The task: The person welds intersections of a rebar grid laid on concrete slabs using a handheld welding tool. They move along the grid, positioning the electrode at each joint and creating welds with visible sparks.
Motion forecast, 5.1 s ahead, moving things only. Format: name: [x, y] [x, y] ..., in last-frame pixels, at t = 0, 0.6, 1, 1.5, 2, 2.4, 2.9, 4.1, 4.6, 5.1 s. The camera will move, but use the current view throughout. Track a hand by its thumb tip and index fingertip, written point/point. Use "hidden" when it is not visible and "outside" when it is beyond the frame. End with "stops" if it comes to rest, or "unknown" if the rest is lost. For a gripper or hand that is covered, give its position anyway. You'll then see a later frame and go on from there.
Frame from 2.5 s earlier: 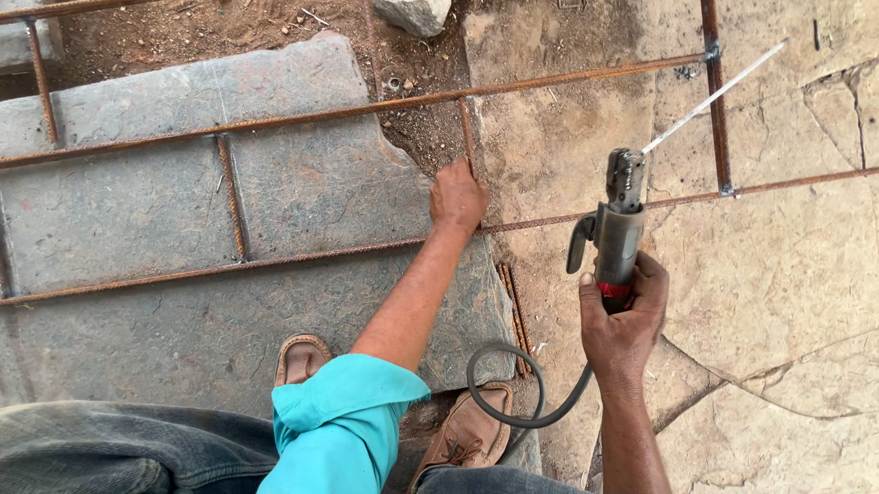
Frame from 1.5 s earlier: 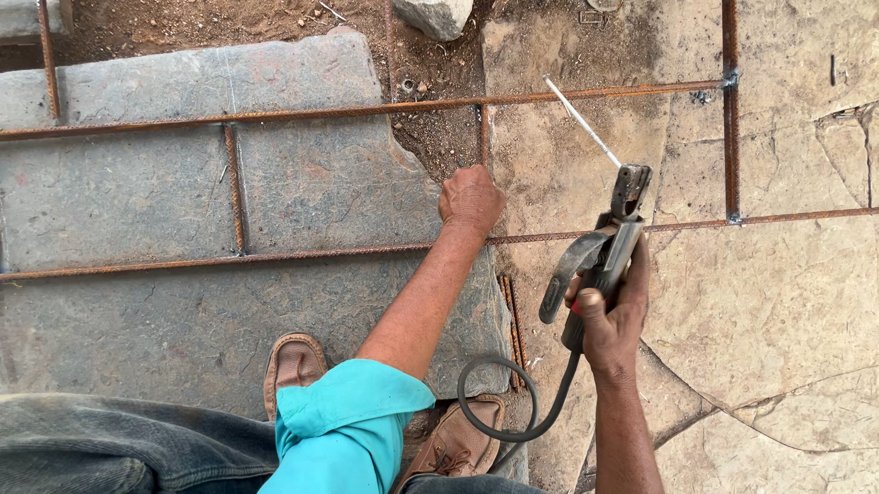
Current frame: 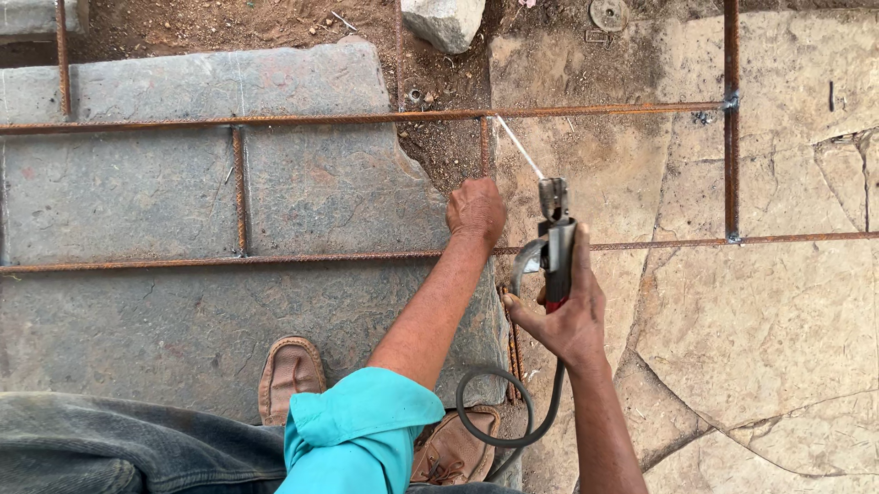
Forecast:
welding electrode holder: [556, 247] [559, 241] [553, 240] [547, 231] [546, 229] [549, 226] [544, 225] stops
right hand: [508, 299]/[587, 222] [506, 287]/[587, 217] [502, 287]/[579, 214] [501, 286]/[571, 202] [503, 285]/[573, 202] [504, 280]/[577, 194] [503, 281]/[573, 193] [497, 281]/[573, 191] [506, 282]/[574, 191] [504, 277]/[575, 192]

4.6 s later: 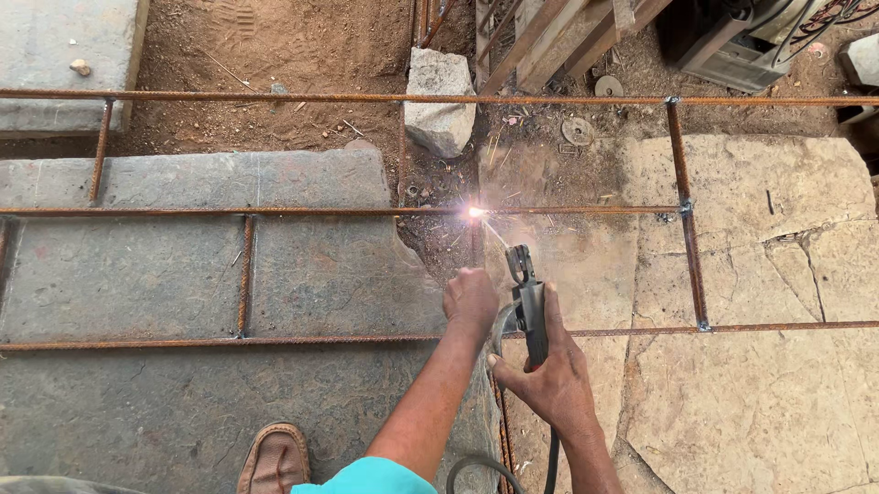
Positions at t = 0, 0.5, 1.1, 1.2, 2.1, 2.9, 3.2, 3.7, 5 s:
welding electrode holder: [530, 309] [531, 308] [531, 307] [533, 307] [545, 467] [537, 463] [537, 464] [534, 463] [527, 460]
left hand: [482, 284]/[480, 286] [480, 284]/[477, 286] [479, 284]/[478, 293] [476, 277]/[480, 283] [478, 290]/[473, 286] [485, 291]/[470, 285] [486, 289]/[470, 274] [468, 262]/[467, 268] [484, 294]/[454, 272]
right hand: [498, 367]/[557, 283] [496, 363]/[557, 284] [497, 364]/[556, 286] [493, 360]/[559, 279] outside/[573, 438] outside/[561, 432] outside/[564, 434] outside/[558, 434] outside/[552, 421]

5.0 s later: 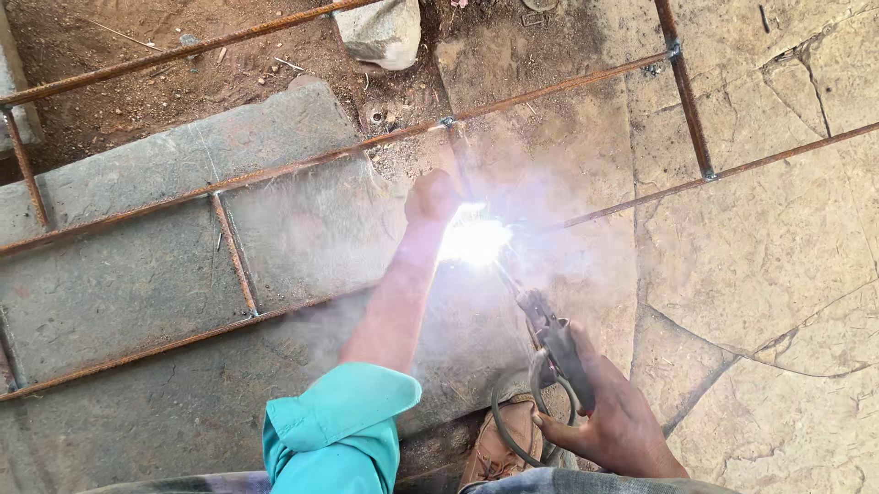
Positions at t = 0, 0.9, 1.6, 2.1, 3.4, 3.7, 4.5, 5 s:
welding electrode holder: [560, 351] [653, 387] [701, 386] [793, 307] [468, 122] [523, 130] [518, 124] [502, 124]
short rusty rebar piece: hidden hidden [566, 337] [572, 185] [362, 90] stops
left hand: [480, 206]/[444, 193] [513, 224]/[507, 233] [562, 332]/[561, 325] [569, 200]/[565, 192] [375, 103]/[364, 107] [366, 95]/[356, 94] stops
right hand: [538, 418]/[577, 310] [588, 420]/[700, 363] [646, 387]/[756, 349] [725, 331]/[793, 305] [419, 175]/[470, 113] [471, 166]/[524, 128] [471, 155]/[526, 116] [454, 153]/[509, 121]

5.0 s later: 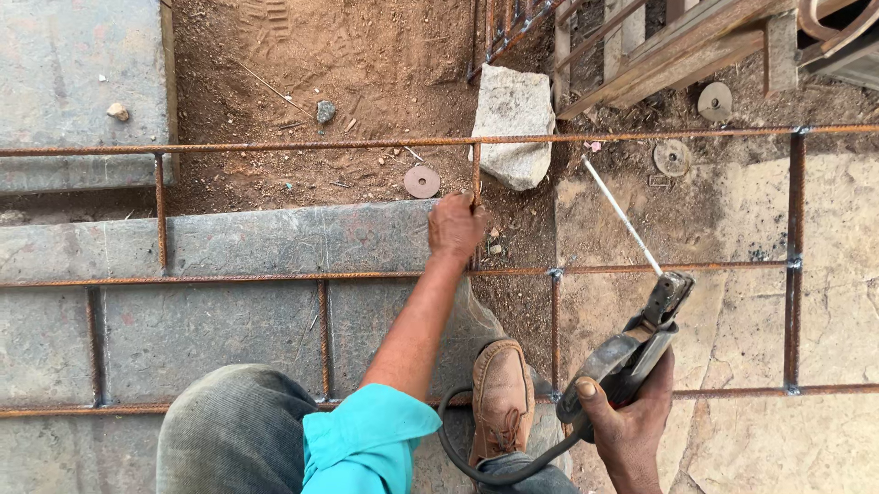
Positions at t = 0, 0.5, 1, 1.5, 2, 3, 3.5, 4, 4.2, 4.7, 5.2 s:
welding electrode holder: [632, 354] [631, 370] [608, 347] [564, 257] [546, 243] [534, 236] stops
right hand: [583, 377]/[633, 336] [581, 392]/[633, 353] [557, 371]/[610, 329] [518, 306]/[596, 232] [509, 291]/[572, 215] [498, 289]/[557, 206] stops

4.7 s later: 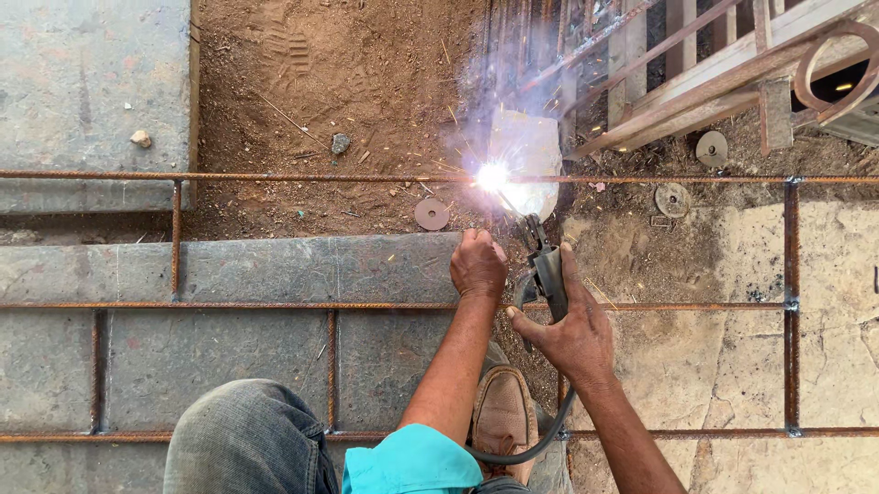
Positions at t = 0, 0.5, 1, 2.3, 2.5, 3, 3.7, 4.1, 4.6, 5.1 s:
welding electrode holder: [547, 270] [546, 271] [592, 328] [557, 400] [556, 399] [554, 398] [557, 399] [550, 394] [547, 395] [618, 399]
left hand: [491, 244]/[488, 247] [494, 245]/[489, 252] [498, 249]/[482, 246] [483, 239]/[477, 238] [476, 234]/[472, 234] [478, 231]/[471, 229] [483, 239]/[469, 229] [477, 241]/[476, 234] [490, 249]/[481, 242] [490, 240]/[474, 239]
right hand: [510, 322]/[569, 245] [508, 319]/[568, 245] [558, 377]/[620, 302] [525, 450]/[570, 368] [527, 457]/[574, 372] [525, 458]/[574, 371] [527, 448]/[575, 367] [523, 453]/[567, 367] [521, 454]/[565, 367] [567, 432]/[658, 383]

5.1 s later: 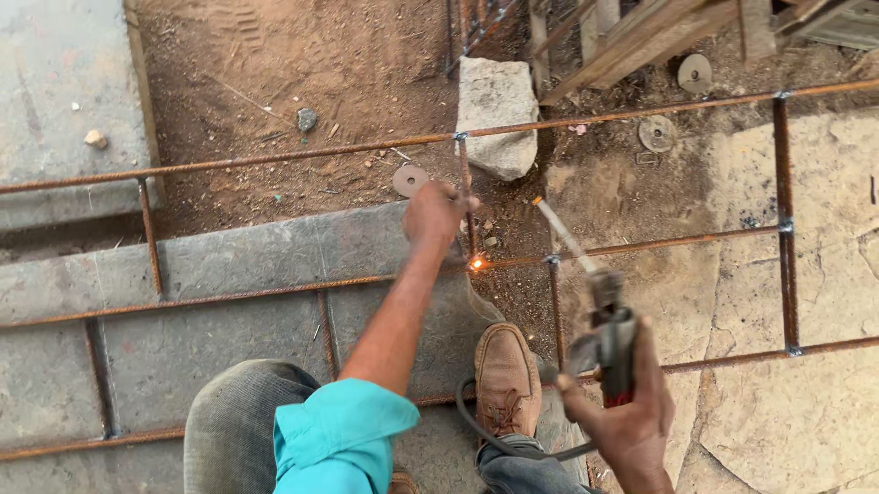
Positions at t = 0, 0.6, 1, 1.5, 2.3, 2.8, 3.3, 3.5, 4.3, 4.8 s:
welding electrode holder: [613, 340] [645, 323] [678, 368] [677, 366] [662, 373] [660, 349] [598, 236] [499, 184] [185, 243] [178, 276]
bundle of short rebar pieces: hidden [624, 434] [576, 439] [588, 429] [611, 430] [619, 431] [613, 327] [536, 277] [203, 302] [178, 438]
left hand: [471, 199]/[455, 200] [617, 378]/[606, 368] [666, 429]/[636, 398] [668, 429]/[634, 399] [639, 426]/[623, 395] [641, 409]/[631, 381] [603, 318]/[599, 298] [532, 259]/[529, 233] [243, 311]/[220, 294] [165, 422]/[162, 408]
right hand: [564, 379]/[652, 319] [660, 382]/[666, 364] [595, 461]/[593, 437] [592, 453]/[614, 428] [599, 451]/[619, 440] [617, 446]/[627, 440] [597, 348]/[601, 295] [533, 269]/[535, 236] [223, 256]/[230, 268] [206, 305]/[200, 310]

